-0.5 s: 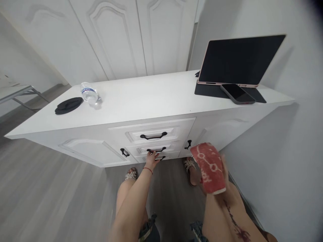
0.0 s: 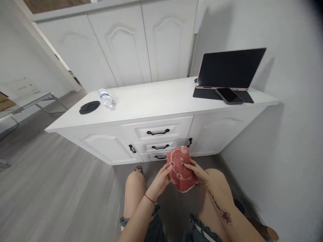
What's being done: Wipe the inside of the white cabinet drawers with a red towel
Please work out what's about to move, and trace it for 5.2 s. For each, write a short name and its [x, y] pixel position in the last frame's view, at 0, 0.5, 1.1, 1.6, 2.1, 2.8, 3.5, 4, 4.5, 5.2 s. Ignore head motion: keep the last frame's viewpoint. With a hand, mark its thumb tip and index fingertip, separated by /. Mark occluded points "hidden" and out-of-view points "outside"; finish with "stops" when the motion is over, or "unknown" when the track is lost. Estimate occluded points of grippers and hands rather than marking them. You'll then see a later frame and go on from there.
red patterned towel: [181, 169] [170, 201] outside outside [168, 237] [160, 176] [184, 187] [202, 195] [196, 190] [156, 126]
white drawer with black handle: [158, 130] [158, 130] [158, 130] [158, 130] [158, 130] [158, 130] [158, 130] [157, 133] [159, 149] [161, 165]
left hand: [171, 165]/[176, 163] [161, 204]/[154, 185] outside outside/[125, 217] [147, 204]/[147, 183] [146, 160]/[145, 151] [154, 139]/[153, 137] [155, 135]/[153, 136] [157, 151]/[154, 153] [157, 171]/[156, 170]
right hand: [186, 161]/[185, 156] [175, 211]/[172, 191] outside/[176, 211] outside/[171, 220] [172, 222]/[168, 193] [164, 161]/[161, 157] unknown

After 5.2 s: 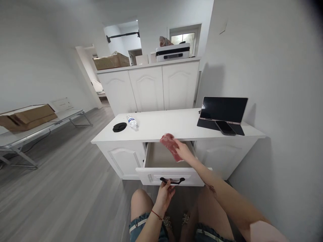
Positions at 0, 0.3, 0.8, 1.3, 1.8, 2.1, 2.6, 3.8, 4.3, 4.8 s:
red patterned towel: [171, 146] [158, 167] [165, 168] [167, 169] [161, 150] [165, 151] [184, 154] [162, 160] [148, 160] [127, 161]
white drawer with black handle: [173, 177] [173, 182] [173, 181] [173, 181] [173, 181] [173, 180] [173, 181] [173, 181] [173, 180] [172, 169]
left hand: [171, 181]/[169, 181] [171, 184]/[169, 185] [162, 164]/[167, 164] [161, 175]/[170, 175] [160, 158]/[160, 148] [166, 152]/[166, 148] [187, 158]/[188, 151] [155, 172]/[163, 162] unknown
right hand: [175, 147]/[171, 139] [161, 167]/[156, 156] [176, 199]/[171, 190] [176, 195]/[170, 186] [176, 195]/[170, 186] [177, 195]/[170, 185] [177, 197]/[170, 186] [176, 195]/[170, 185] [174, 191]/[170, 187] [172, 177]/[169, 176]

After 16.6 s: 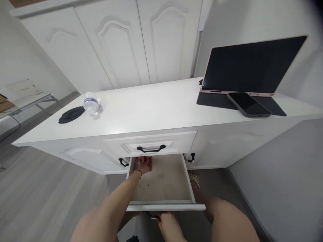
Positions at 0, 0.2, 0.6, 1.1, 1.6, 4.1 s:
red patterned towel: hidden hidden [173, 162] [174, 176] [152, 177] [123, 212]
white drawer with black handle: [164, 208] [166, 208] [163, 208] [160, 207] [159, 207] [155, 219]

